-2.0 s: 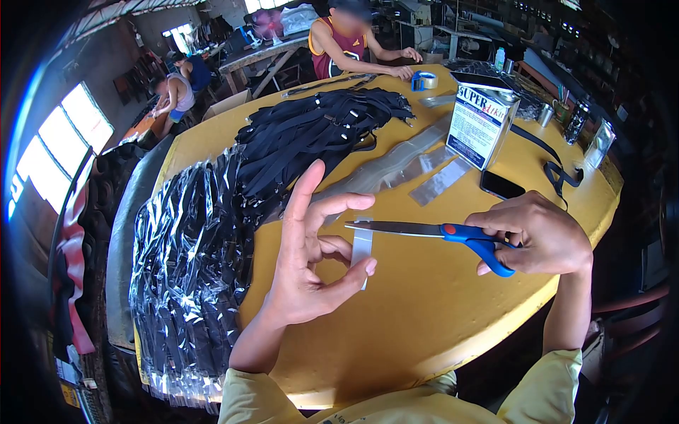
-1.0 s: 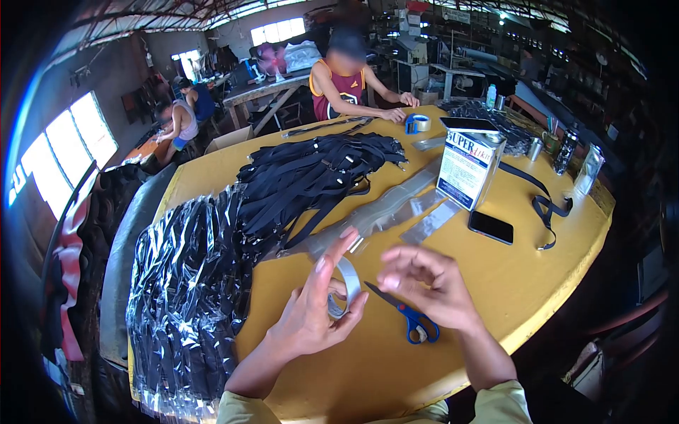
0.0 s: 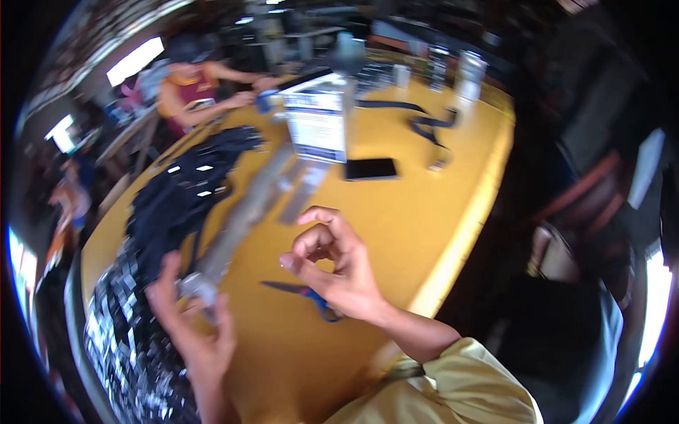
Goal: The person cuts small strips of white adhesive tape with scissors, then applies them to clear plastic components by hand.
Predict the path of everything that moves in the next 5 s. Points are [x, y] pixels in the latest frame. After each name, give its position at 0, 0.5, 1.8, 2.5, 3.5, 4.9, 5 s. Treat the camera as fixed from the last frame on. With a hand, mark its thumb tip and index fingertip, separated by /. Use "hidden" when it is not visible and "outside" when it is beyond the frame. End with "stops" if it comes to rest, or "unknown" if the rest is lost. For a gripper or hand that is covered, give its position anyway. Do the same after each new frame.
roll of white adhesive tape: [202, 297] [195, 294] [202, 289] [193, 296] [202, 331] [209, 304] [212, 304]
small strip of tape: [286, 262] [469, 228] [468, 223] hidden hidden hidden hidden
left hand: [214, 298]/[149, 275] [198, 288]/[109, 274] [204, 281]/[119, 261] [189, 292]/[99, 280] [245, 331]/[146, 329] [236, 314]/[149, 261] [238, 312]/[157, 258]
right hand: [287, 262]/[300, 221] [474, 225]/[485, 221] [471, 219]/[480, 218] [492, 215]/[501, 213] [242, 319]/[210, 275] [253, 317]/[207, 310] [245, 315]/[210, 306]

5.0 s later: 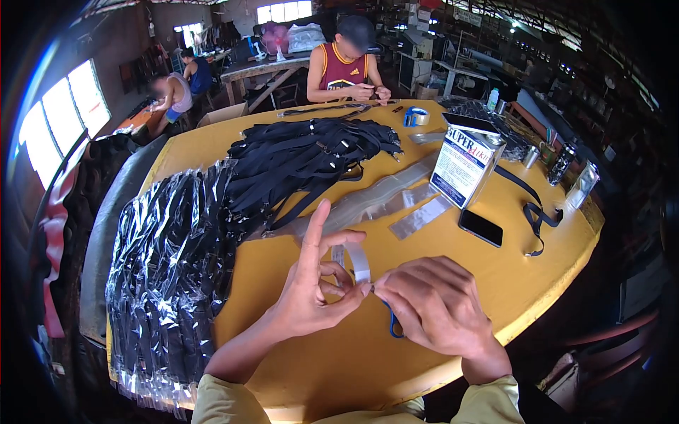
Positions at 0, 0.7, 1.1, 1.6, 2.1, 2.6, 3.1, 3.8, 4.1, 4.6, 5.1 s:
roll of white adhesive tape: [351, 269] [366, 293] [362, 293] [358, 288] [363, 291] [371, 302] [370, 302] [355, 291] [364, 289] [375, 291] [364, 269]
blue-handled scissors: [389, 311] [389, 311] [386, 300] [401, 300] [463, 275] [445, 276] [440, 275] [434, 267] [406, 292] [394, 287] [394, 287]
small strip of tape: hidden hidden hidden hidden hidden hidden hidden [341, 220] [362, 236] [380, 251] [425, 285]
left hand: [365, 288]/[321, 200] [370, 299]/[339, 215] [364, 296]/[325, 210] [359, 293]/[316, 207] [360, 294]/[320, 206] [366, 302]/[331, 212] [366, 302]/[329, 211] [355, 292]/[305, 203] [365, 299]/[331, 224] [372, 299]/[369, 254] [356, 279]/[356, 230]
right hand: [391, 295]/[387, 274] [394, 260]/[404, 189] [402, 317]/[404, 290] [426, 317]/[416, 295] [488, 313]/[479, 268] [484, 302]/[466, 267] [484, 294]/[463, 268] [457, 295]/[454, 273] [420, 314]/[420, 303] [385, 260]/[395, 229] [425, 284]/[446, 252]

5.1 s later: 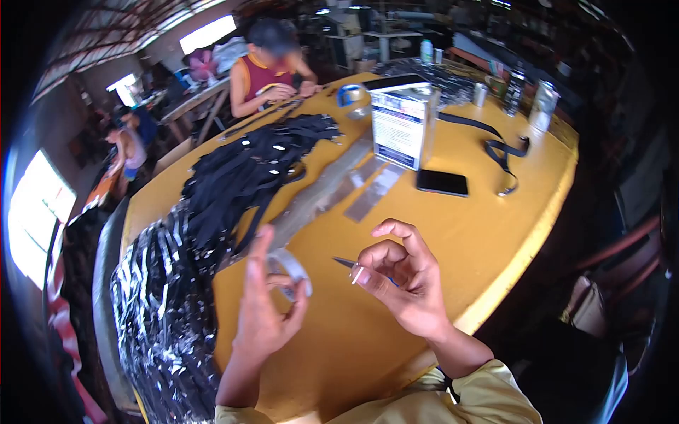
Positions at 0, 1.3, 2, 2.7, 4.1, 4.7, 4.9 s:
roll of white adhesive tape: [289, 277] [311, 275] [306, 274] [312, 295] [303, 276] [317, 302] [319, 305]
small strip of tape: [359, 275] [517, 254] hidden hidden hidden hidden hidden
left hand: [297, 284]/[250, 247] [292, 277]/[229, 224] [289, 272]/[214, 227] [322, 310]/[250, 265] [321, 294]/[260, 225] [329, 305]/[277, 235] [331, 310]/[278, 235]
right hand: [359, 274]/[372, 233] [519, 253]/[527, 256] [533, 257]/[539, 259] [370, 278]/[370, 243] [347, 281]/[308, 261] [331, 257]/[303, 208] [331, 250]/[303, 198]

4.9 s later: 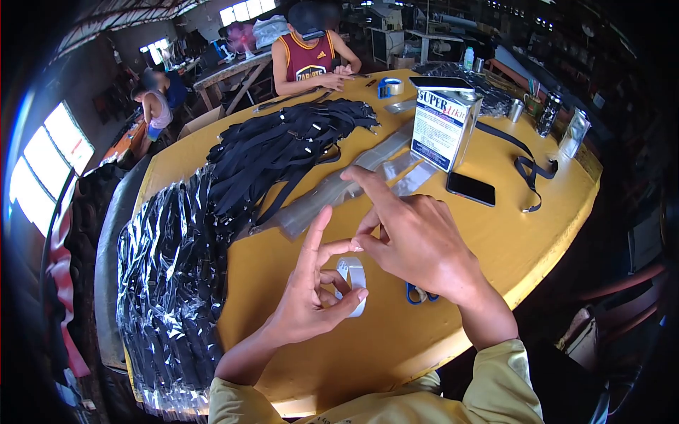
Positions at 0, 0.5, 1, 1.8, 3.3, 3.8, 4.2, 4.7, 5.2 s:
roll of white adhesive tape: [351, 286] [342, 277] [336, 275] [338, 277] [333, 275] [338, 273] [322, 260] [314, 245] [327, 247]
blue-handled scissors: [416, 291] [398, 267] [405, 260] [422, 243] [405, 264] [441, 271] stops
small strip of tape: hidden hidden hidden hidden [331, 221] [346, 234] [370, 243] [507, 286] [528, 279]
left hand: [360, 293]/[322, 209] [348, 283]/[301, 200] [339, 280]/[291, 200] [343, 285]/[294, 201] [344, 284]/[293, 206] [347, 285]/[312, 219] [341, 266]/[324, 220] [303, 237]/[246, 192] [309, 231]/[263, 186]
right hand: [373, 232]/[356, 175] [416, 290]/[416, 273] [432, 273]/[423, 256] [460, 269]/[443, 236] [423, 284]/[426, 269] [352, 237]/[359, 205] [374, 244]/[395, 208] [509, 285]/[522, 279] [531, 276]/[539, 277]

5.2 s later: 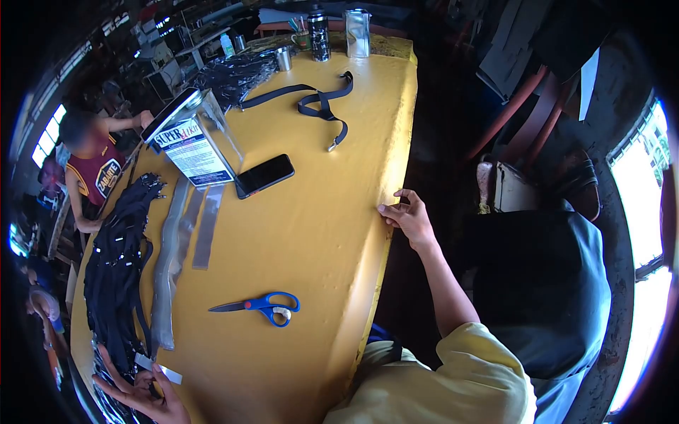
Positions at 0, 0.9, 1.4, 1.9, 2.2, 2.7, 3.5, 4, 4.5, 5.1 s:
roll of white adhesive tape: [158, 369] [158, 370] [155, 381] [166, 407] [170, 409] [168, 378] [170, 379] [181, 387] [163, 390] [162, 393]
blue-handled scissors: [249, 304] [249, 304] [249, 304] [249, 304] [249, 304] [249, 304] [249, 304] [249, 304] [243, 309] [224, 296]
left hand: [142, 367]/[91, 374] [143, 366]/[90, 374] [146, 381]/[89, 392] [201, 395]/[116, 409] [203, 393]/[125, 415] [201, 385]/[115, 366] [187, 375]/[121, 353] [193, 379]/[121, 352] [184, 386]/[106, 370] [179, 388]/[104, 372]
right hand: [379, 206]/[393, 196] [378, 209]/[391, 198] [400, 182]/[411, 167] [192, 376]/[162, 351] [186, 385]/[148, 369] [168, 358]/[137, 350] [162, 368]/[125, 361] [154, 348]/[103, 300] [275, 318]/[260, 301] [263, 312]/[227, 287]

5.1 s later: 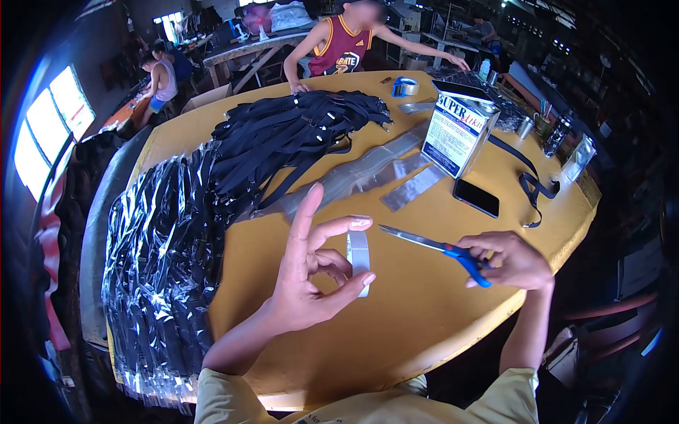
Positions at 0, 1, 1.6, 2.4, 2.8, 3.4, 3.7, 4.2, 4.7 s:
roll of white adhesive tape: [358, 264] [366, 273] [364, 272] [355, 267] [361, 264] [349, 241] [351, 241] [359, 244] [358, 244]
blue-handled scissors: [448, 249] [445, 248] [443, 245] [395, 262] stops
small strip of tape: hidden hidden hidden [359, 208] [371, 226] [504, 295] [516, 296] stops
left hand: [363, 274]/[311, 184] [371, 284]/[331, 193] [368, 283]/[329, 192] [367, 276]/[326, 200] [367, 279]/[339, 217] [338, 233]/[281, 173] [338, 224]/[292, 167] [344, 227]/[308, 169] [358, 238]/[290, 165]
right hand: [469, 284]/[460, 247] [481, 273]/[460, 238] [481, 266]/[459, 233] [397, 269]/[397, 256] [378, 225]/[383, 198] [506, 294]/[516, 291] [520, 294]/[525, 298] stops

